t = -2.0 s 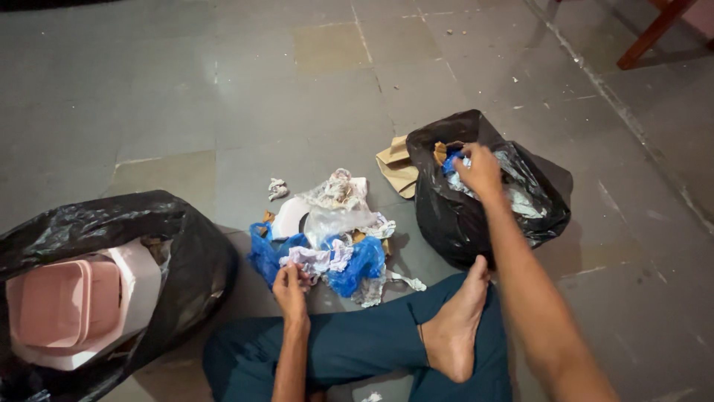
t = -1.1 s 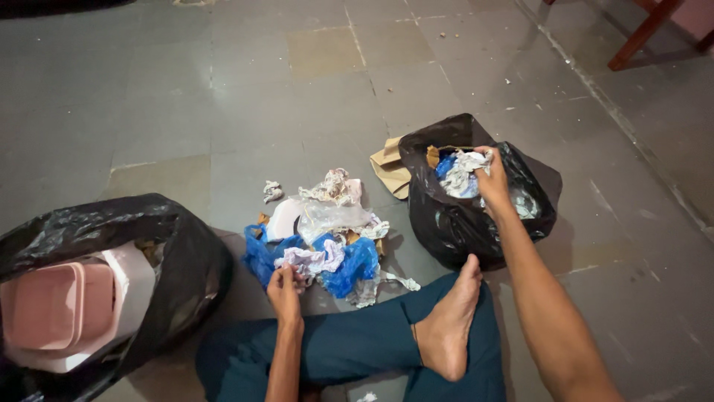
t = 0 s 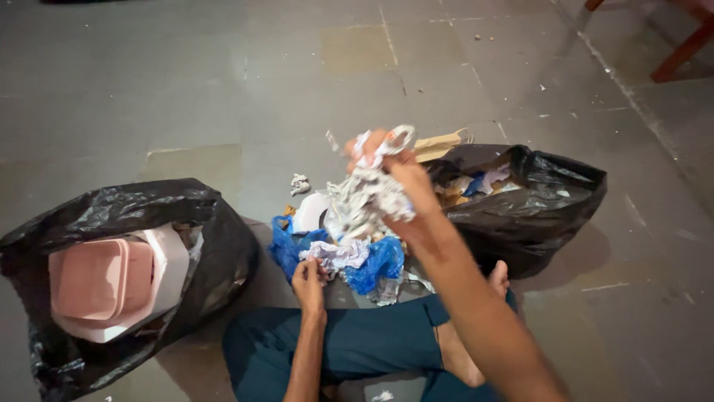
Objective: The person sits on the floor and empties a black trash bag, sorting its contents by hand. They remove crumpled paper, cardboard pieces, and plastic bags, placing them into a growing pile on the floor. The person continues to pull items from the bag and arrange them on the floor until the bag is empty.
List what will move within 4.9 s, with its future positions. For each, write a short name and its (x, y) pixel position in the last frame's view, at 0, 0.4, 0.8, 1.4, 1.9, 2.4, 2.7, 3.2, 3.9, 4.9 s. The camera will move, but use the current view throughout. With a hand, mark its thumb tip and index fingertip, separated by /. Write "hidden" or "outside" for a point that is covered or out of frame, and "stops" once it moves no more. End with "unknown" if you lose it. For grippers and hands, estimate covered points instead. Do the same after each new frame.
crumpled newspaper bunch: (370, 188) (346, 208) (335, 230) stops
flat cardboard piece with thin plastic: hidden hidden hidden hidden (507, 202) (507, 202) (511, 196) (525, 176) (567, 133) (354, 219)
left hand: (311, 258)/(322, 264) (312, 256)/(322, 261) (316, 257)/(324, 261) (335, 251)/(314, 234) (346, 276)/(350, 277) (353, 274)/(355, 276) (353, 273)/(354, 275) (351, 275)/(353, 276) (353, 276)/(354, 279) (347, 273)/(349, 275)
right hand: (373, 149)/(375, 163) (363, 170)/(356, 157) (333, 245)/(332, 204) (404, 186)/(410, 177) (519, 240)/(506, 229) (508, 200)/(516, 192) (515, 205)/(511, 199) (532, 167)/(531, 176) (549, 146)/(571, 109) (353, 241)/(364, 206)

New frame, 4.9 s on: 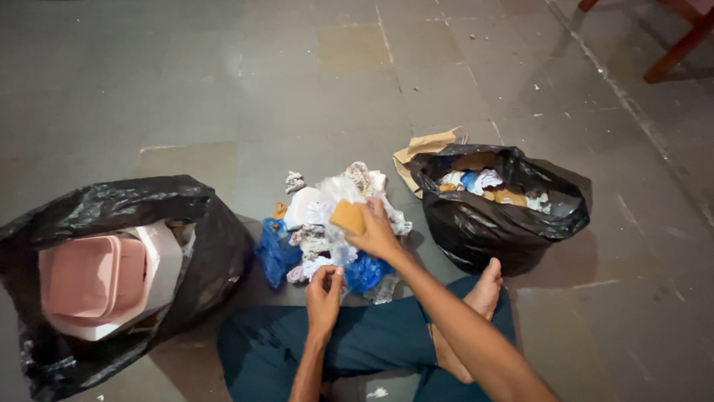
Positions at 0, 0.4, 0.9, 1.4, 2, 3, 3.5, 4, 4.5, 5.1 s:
small black trash bag: (499, 208) (499, 208) (499, 208) (499, 208) (499, 208) (499, 208) (499, 208) (499, 208) (496, 214) (529, 213)
flat cardboard piece with thin plastic: (347, 217) (355, 185) (340, 216) (345, 230) stops
clear plastic bag: hidden hidden hidden hidden hidden (452, 137) (343, 201) (355, 205) stops
left hand: (340, 271)/(342, 273) (340, 270)/(342, 273) (338, 269)/(341, 272) (339, 272)/(342, 275) (340, 271)/(343, 274) (340, 271)/(342, 273) (341, 271)/(342, 273) (371, 308)/(363, 280) (371, 268)/(368, 253) (482, 145)/(436, 156)
right hand: (345, 239)/(357, 204) (349, 196)/(377, 165) (342, 236)/(347, 207) (484, 194)/(484, 187) (479, 224)/(483, 220) (482, 141)/(483, 128) (357, 225)/(352, 203) (366, 221)/(376, 190) (510, 227)/(516, 205) (541, 267)/(533, 236)

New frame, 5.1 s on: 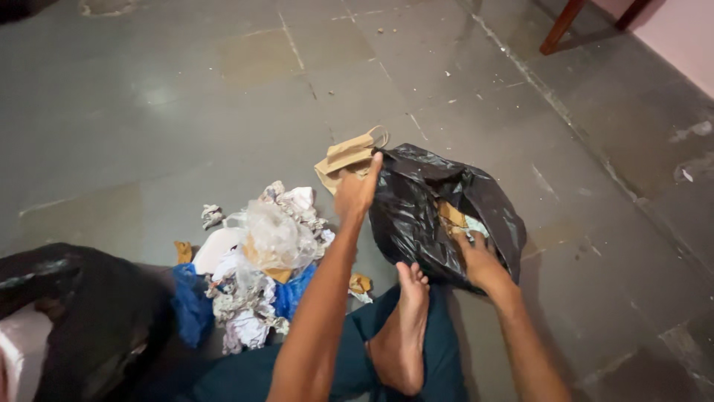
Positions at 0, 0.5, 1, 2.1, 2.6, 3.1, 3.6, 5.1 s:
small black trash bag: (444, 214) (451, 220) (469, 224) (464, 216) (452, 214) stops
blue plastic bag: hidden hidden (449, 197) (449, 197) (424, 187) (390, 205) (238, 252) (245, 295)
left hand: (380, 155)/(343, 171) (396, 165)/(387, 155) (413, 163)/(415, 145) (400, 198)/(402, 144) (337, 231)/(332, 217) (285, 343)/(278, 337) (220, 306)/(236, 312) (228, 306)/(238, 311)
right hand: (471, 262)/(458, 232) (472, 265)/(459, 231) (459, 227)/(466, 212) (437, 223)/(436, 216) (436, 203)/(440, 187) (418, 213)/(417, 189) (260, 259)/(265, 242) (430, 225)/(443, 197)

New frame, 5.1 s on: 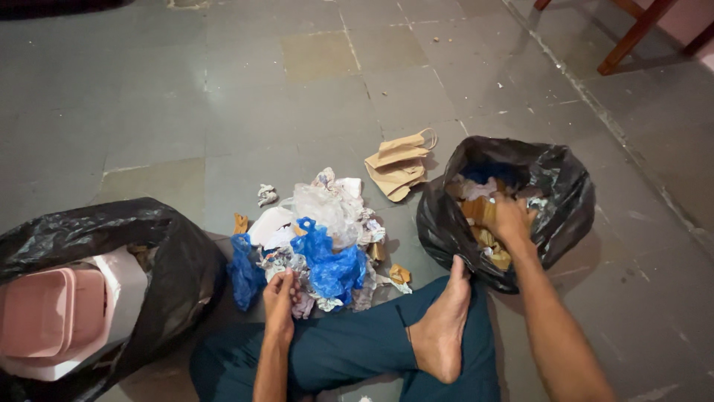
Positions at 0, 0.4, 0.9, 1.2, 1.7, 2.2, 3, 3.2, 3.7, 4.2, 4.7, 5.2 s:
corrugated cardboard piece: (491, 212) (510, 190) (395, 190) (317, 220) (329, 233) (329, 233) (329, 233) (329, 233) (329, 233) hidden hidden hidden
torn folded cardboard piece: hidden hidden (483, 213) (483, 213) (483, 213) (483, 213) (481, 216) (488, 207) (404, 198) (325, 237) (326, 231) (326, 231)
right hand: (480, 223)/(495, 197) (499, 198)/(506, 189) (385, 196)/(386, 189) (318, 222)/(333, 209) (322, 228)/(345, 206) (468, 195)/(478, 181) (479, 206)/(494, 189) (498, 195)/(515, 180) (425, 178)/(432, 159) (337, 221)/(343, 210) (488, 180)/(493, 183) (448, 202)/(449, 196)

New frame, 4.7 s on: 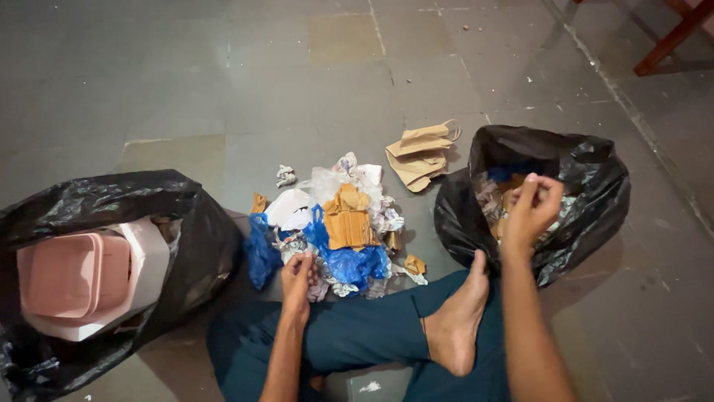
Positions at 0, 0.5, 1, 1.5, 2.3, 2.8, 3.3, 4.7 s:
small black trash bag: (532, 205) (532, 205) (532, 205) (532, 205) (532, 205) (532, 205) (532, 205) (549, 203)
cardboard square with paper scrap: hidden (487, 197) (499, 201) (424, 187) (373, 223) stops
bunch of torn cardboard and newspaper: hidden hidden hidden hidden (522, 217) (522, 217) (543, 217) (541, 194)
left hand: (310, 253)/(315, 262) (309, 255)/(315, 261) (308, 253)/(313, 260) (308, 251)/(314, 257) (288, 247)/(306, 246) (306, 247)/(315, 250) (542, 221)/(547, 213) (545, 209)/(541, 181)
right hand: (521, 178)/(525, 182) (471, 198)/(472, 192) (505, 203)/(512, 195) (442, 187)/(453, 180) (410, 214)/(422, 201) (411, 230)/(415, 224) (409, 235)/(414, 229) (406, 234)/(415, 229)

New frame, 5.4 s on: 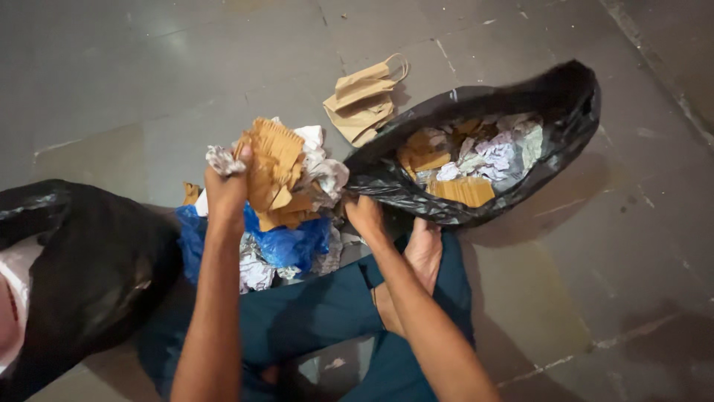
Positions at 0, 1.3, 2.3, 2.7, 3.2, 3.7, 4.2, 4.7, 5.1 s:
small black trash bag: (474, 148) (474, 157) (467, 158) (469, 161) (462, 159) (471, 156) (472, 157) (470, 157) (465, 156)
bunch of torn cardboard and newspaper: (271, 165) (256, 190) stops
cardboard strip with white paper: hidden hidden (432, 159) (449, 169) (441, 159) (352, 141) (290, 169) (290, 185) (290, 185)
left hand: (249, 148)/(249, 152) (378, 189)/(371, 178) (445, 192)/(446, 162) (449, 183)/(443, 156) (436, 150)/(430, 140) (336, 120)/(338, 108) (301, 167)/(289, 149) (356, 150)/(346, 135) (456, 189)/(471, 147)
right hand: (345, 194)/(353, 188) (332, 196)/(344, 178) (341, 202)/(346, 197) (341, 198)/(344, 200) (338, 199)/(346, 190) (341, 198)/(348, 186) (330, 198)/(338, 174) (343, 194)/(352, 177) (343, 194)/(354, 183)

